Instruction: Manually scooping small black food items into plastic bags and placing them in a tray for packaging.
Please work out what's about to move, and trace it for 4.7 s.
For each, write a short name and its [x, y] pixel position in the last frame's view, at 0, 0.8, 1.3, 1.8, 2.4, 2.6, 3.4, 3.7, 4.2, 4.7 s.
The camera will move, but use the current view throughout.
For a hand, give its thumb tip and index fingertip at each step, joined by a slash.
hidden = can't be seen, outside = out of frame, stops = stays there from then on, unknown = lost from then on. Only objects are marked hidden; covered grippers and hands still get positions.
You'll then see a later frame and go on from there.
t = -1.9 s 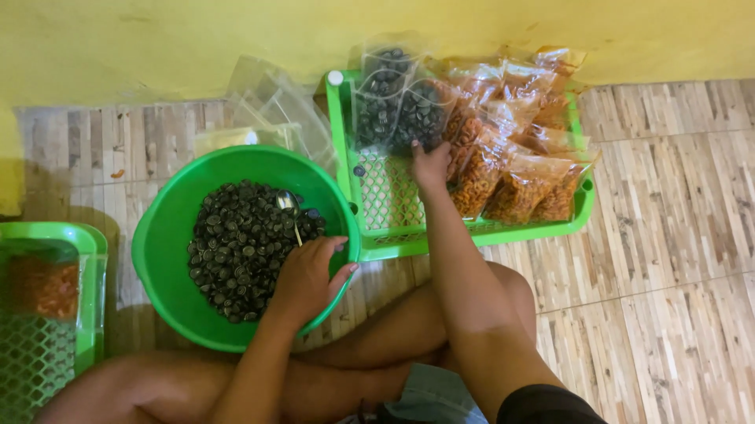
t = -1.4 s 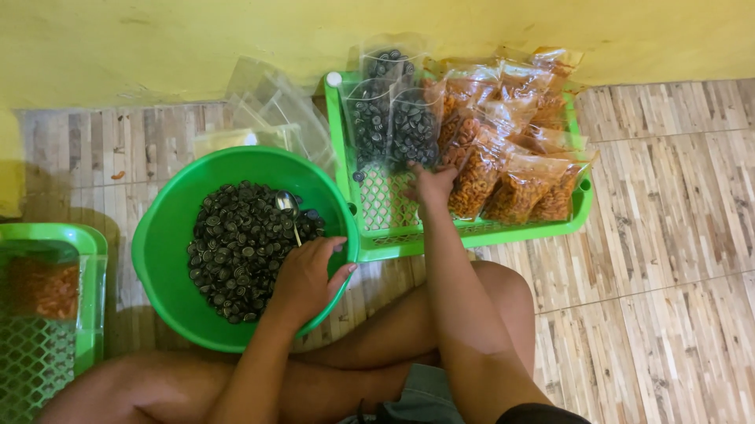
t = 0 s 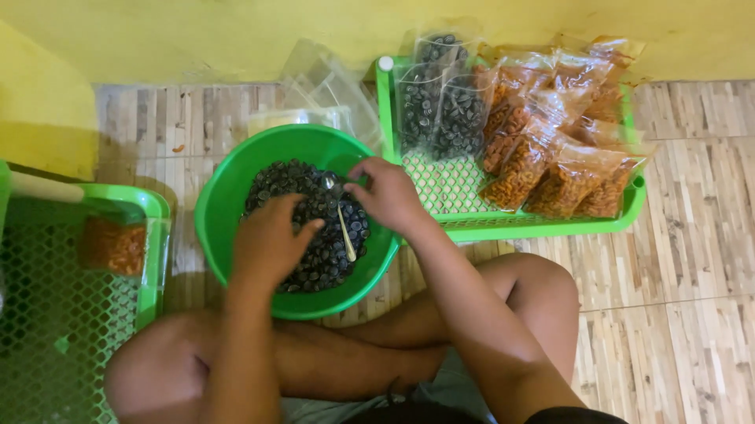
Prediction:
clear plastic pouch: [334, 98] [334, 98] [329, 93] [332, 99] [326, 112] [298, 154] [292, 170] [307, 168] [306, 159] [313, 160]
left hand: [320, 218]/[303, 196] [293, 198]/[278, 179] [297, 199]/[283, 181] [297, 198]/[286, 181] [305, 186]/[292, 167] [282, 167]/[272, 168] [279, 176]/[205, 158] [330, 205]/[313, 179] [334, 212]/[326, 201] [334, 209]/[332, 205]
right hand: [355, 178]/[358, 170] [357, 132]/[369, 107] [369, 117]/[371, 114] [386, 98]/[382, 91] [401, 149]/[407, 127] [357, 197]/[361, 180] [347, 189]/[353, 191] [339, 197]/[348, 189] stops

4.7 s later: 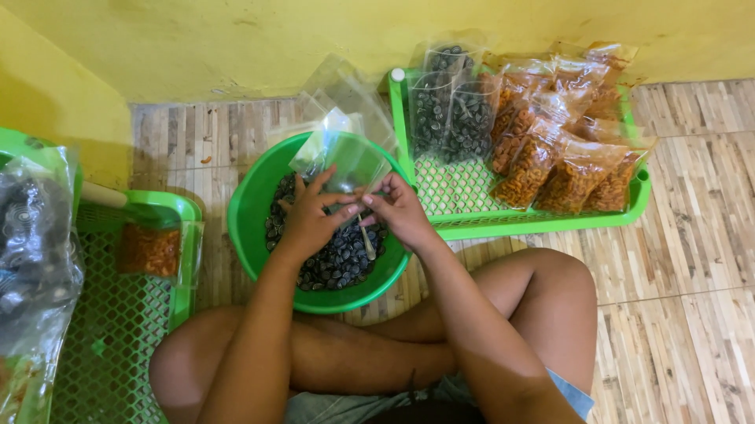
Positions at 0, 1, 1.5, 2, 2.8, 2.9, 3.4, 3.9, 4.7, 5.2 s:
clear plastic pouch: [342, 158] [332, 173] [341, 189] [340, 215] [348, 208] [349, 210] [324, 194] [307, 197] [301, 197] [300, 196]
metal spoon: [363, 228] [363, 228] [363, 228] [363, 228] [363, 228] [363, 228] [359, 220] [356, 213] [358, 185] [367, 177]
left hand: [358, 206]/[355, 203] [348, 221]/[343, 212] [322, 204]/[323, 187] [363, 264]/[378, 181] [344, 229]/[359, 174] [345, 226]/[361, 178] [319, 211]/[319, 163] [307, 213]/[303, 164] [302, 209]/[296, 163] [303, 209]/[295, 163]
right hand: [362, 195]/[370, 188] [357, 208]/[353, 215] [365, 209]/[377, 211] [366, 221]/[357, 207] [379, 198]/[388, 193] [380, 196]/[388, 189] [361, 227]/[367, 230] [365, 240]/[369, 247] [361, 182]/[366, 175] [361, 174]/[365, 176]

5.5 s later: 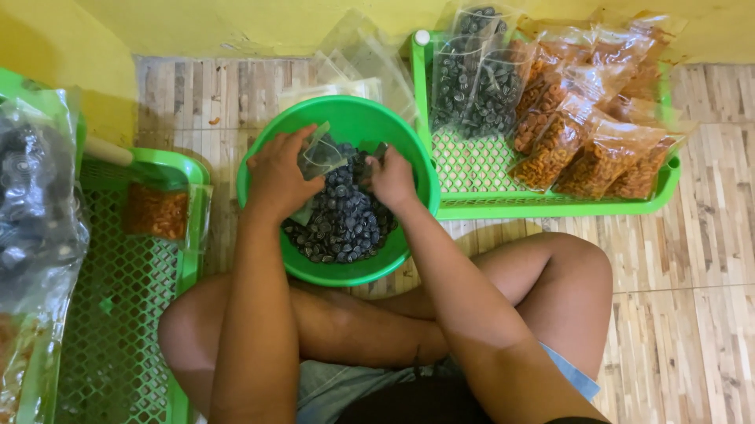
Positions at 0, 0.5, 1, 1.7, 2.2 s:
metal spoon: [376, 158] [381, 164] [417, 126] [401, 133] [392, 149]
left hand: [318, 178]/[312, 129] [310, 175]/[301, 122] [326, 186]/[327, 134] [325, 184]/[321, 130] [326, 180]/[321, 130]
right hand: [368, 158]/[371, 161] [396, 142]/[397, 144] [447, 111]/[448, 115] [423, 123]/[423, 123] [396, 149]/[395, 147]

